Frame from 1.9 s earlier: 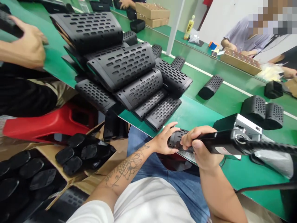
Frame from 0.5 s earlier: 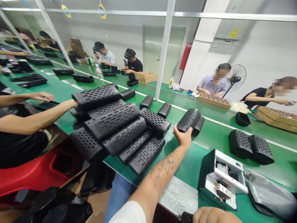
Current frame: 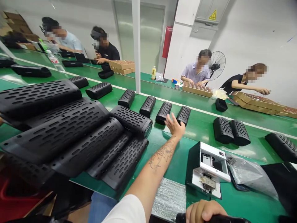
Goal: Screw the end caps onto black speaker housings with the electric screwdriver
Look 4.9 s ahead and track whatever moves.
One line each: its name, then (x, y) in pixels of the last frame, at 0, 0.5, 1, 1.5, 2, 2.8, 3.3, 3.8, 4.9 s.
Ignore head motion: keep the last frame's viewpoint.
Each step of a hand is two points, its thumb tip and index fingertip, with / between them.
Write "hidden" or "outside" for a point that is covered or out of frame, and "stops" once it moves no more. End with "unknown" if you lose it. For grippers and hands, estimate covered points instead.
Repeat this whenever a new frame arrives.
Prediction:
black electric screwdriver: hidden outside (263, 198) outside outside outside outside hidden outside
black perforated speaker housing: (184, 115) (184, 115) (169, 181) (167, 190) (168, 190) (169, 191) stops
left hand: (181, 122)/(171, 113) (186, 128)/(170, 119) outside/(137, 170) (147, 217)/(148, 174) (146, 216)/(148, 172) (146, 214)/(149, 171) (145, 217)/(148, 176) (143, 216)/(146, 177) (144, 218)/(147, 178)

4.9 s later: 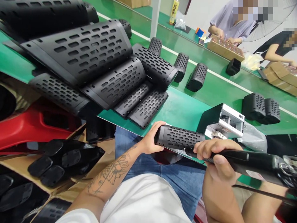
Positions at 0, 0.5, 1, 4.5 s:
black electric screwdriver: (239, 163) (227, 160) (273, 141) (229, 194)
left hand: (161, 148)/(165, 124) (161, 148)/(165, 124) (159, 147)/(164, 124) (170, 154)/(172, 155)
right hand: (216, 157)/(215, 153) (201, 158)/(203, 155) (255, 131)/(258, 136) (234, 212)/(226, 191)

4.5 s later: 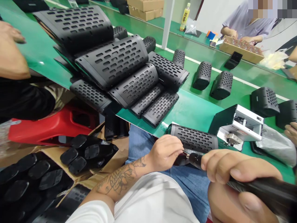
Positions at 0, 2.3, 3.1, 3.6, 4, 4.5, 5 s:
black electric screwdriver: (241, 183) hidden (280, 203) (279, 191) (278, 183) (278, 173) (265, 166)
black perforated speaker housing: (193, 139) (194, 142) (194, 140) (187, 144) (189, 138) (188, 137) (187, 136)
left hand: (181, 150)/(184, 151) (181, 143)/(183, 145) (170, 144)/(184, 131) (190, 176)/(201, 162) (186, 146)/(197, 130) stops

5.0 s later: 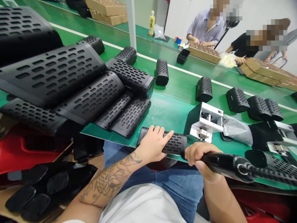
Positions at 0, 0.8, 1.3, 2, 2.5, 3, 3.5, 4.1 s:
black electric screwdriver: (218, 162) (237, 135) (227, 175) (197, 155) (196, 156) (245, 135) (249, 149) (166, 149)
black perforated speaker housing: (163, 141) (167, 141) (167, 143) (166, 142) (164, 144) (168, 143) (167, 143) (155, 143)
left hand: (165, 151)/(171, 132) (167, 154)/(173, 132) (161, 153)/(166, 131) (161, 153)/(167, 132) (161, 153)/(167, 131) (162, 152)/(167, 131) (154, 153)/(153, 130) (156, 155)/(155, 131)
right hand: (193, 164)/(197, 161) (223, 127)/(226, 130) (217, 174)/(212, 162) (175, 155)/(178, 153) (171, 162)/(175, 158) (230, 125)/(234, 131) (237, 141)/(238, 142) (146, 153)/(151, 150)

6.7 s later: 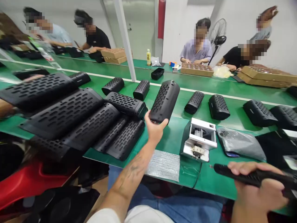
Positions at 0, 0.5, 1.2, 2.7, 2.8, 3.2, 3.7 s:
black electric screwdriver: hidden (235, 157) (243, 154) (234, 141) (233, 141) (236, 158) (227, 163)
black perforated speaker housing: (165, 102) (159, 170) (161, 159) stops
white and black screw feeder: (199, 139) (199, 139) (199, 139) (203, 138) (203, 138) (206, 132) (187, 122)
left hand: (168, 118)/(151, 110) (136, 193)/(138, 160) (152, 161)/(159, 152) (198, 147)/(213, 126) (198, 146)/(214, 126) (200, 137)/(217, 119) (182, 126)/(198, 109)

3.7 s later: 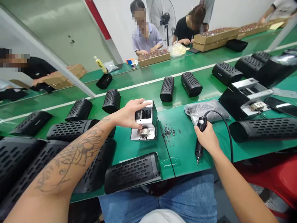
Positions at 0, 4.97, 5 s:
black electric screwdriver: (200, 138) (207, 143) (207, 143)
white and black screw feeder: (144, 121) (139, 128) (139, 128)
right hand: (195, 126)/(202, 123) (207, 148)/(212, 140) (208, 145)/(215, 138)

